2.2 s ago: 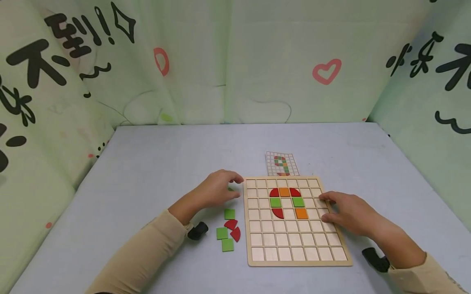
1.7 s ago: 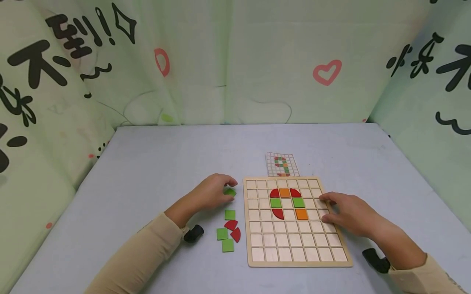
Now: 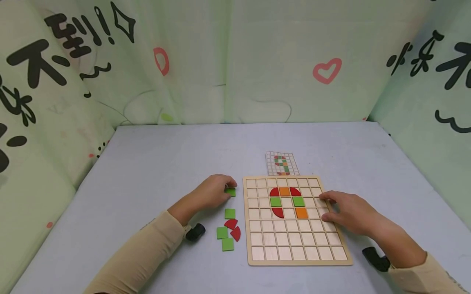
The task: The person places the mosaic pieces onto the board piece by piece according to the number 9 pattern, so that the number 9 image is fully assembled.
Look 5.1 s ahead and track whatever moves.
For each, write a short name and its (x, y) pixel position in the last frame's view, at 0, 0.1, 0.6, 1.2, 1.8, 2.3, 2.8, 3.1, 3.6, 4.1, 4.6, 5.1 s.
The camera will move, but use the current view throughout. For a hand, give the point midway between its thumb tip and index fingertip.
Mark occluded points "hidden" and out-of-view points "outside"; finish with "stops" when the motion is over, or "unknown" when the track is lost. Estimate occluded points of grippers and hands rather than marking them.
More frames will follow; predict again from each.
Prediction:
green square tile: (230, 192) (230, 192) (231, 192) (232, 192) (241, 191) (253, 193) (264, 197) (270, 200) (275, 201) (280, 198) (285, 199) (287, 201)
wooden grid board: (290, 218) (290, 218) (290, 218) (290, 218) (290, 218) (290, 218) (290, 218) (290, 218) (291, 218) (289, 213) (288, 209) (287, 209)
left hand: (239, 190) (239, 190) (237, 190) (238, 190) (246, 189) (259, 191) (270, 195) (275, 198) (280, 198) (284, 196) (289, 195) (292, 197)

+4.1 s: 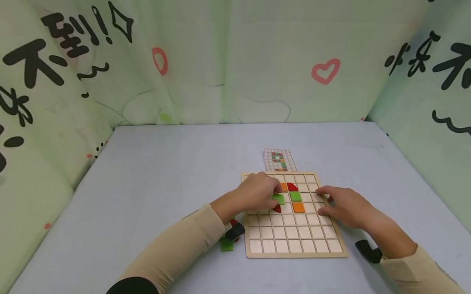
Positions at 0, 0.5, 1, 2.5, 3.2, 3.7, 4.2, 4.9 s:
green square tile: (279, 198) (284, 199) (286, 200) stops
left hand: (283, 196) (288, 195) (290, 197) (293, 199) (282, 190) (263, 193) (248, 197) (237, 204)

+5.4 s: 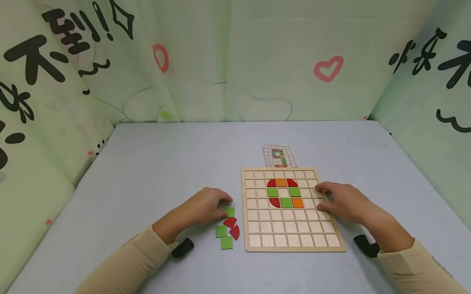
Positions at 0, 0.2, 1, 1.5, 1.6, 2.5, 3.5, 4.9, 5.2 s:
green square tile: (230, 212) (229, 211) (229, 211) (228, 207) (229, 207) (257, 207) (286, 212) (296, 214) (298, 214)
left hand: (235, 208) (235, 209) (233, 208) (233, 206) (234, 205) (261, 205) (288, 209) (300, 212) (301, 211)

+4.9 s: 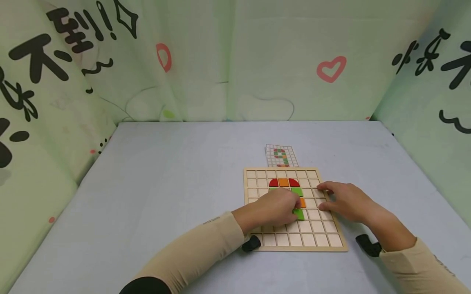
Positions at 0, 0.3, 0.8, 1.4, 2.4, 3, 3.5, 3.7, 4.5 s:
left hand: (302, 212) (303, 211) (304, 211) (304, 211) (307, 211) (308, 212) (310, 213) (308, 211) (288, 199)

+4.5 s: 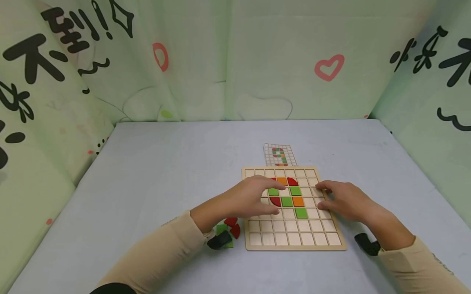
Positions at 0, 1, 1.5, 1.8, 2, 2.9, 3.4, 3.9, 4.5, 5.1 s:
green square tile: (222, 229) (222, 229) (222, 229) (222, 229) (222, 229) (219, 226) (218, 225) (217, 225) (218, 225) (229, 222)
left hand: (287, 198) (250, 204) (242, 209) (237, 216) (235, 219) (229, 224) (225, 222) (223, 223) (223, 222) (234, 220)

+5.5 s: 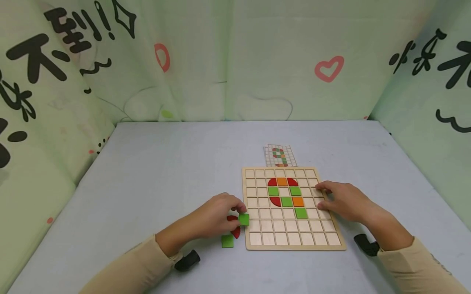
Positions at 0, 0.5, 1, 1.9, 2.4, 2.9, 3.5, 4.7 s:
green square tile: (244, 219) (268, 218) (283, 219) (297, 224) (298, 224) (302, 224) stops
left hand: (248, 217) (271, 215) (287, 216) (301, 220) (301, 220) (303, 221) (307, 222) (309, 224)

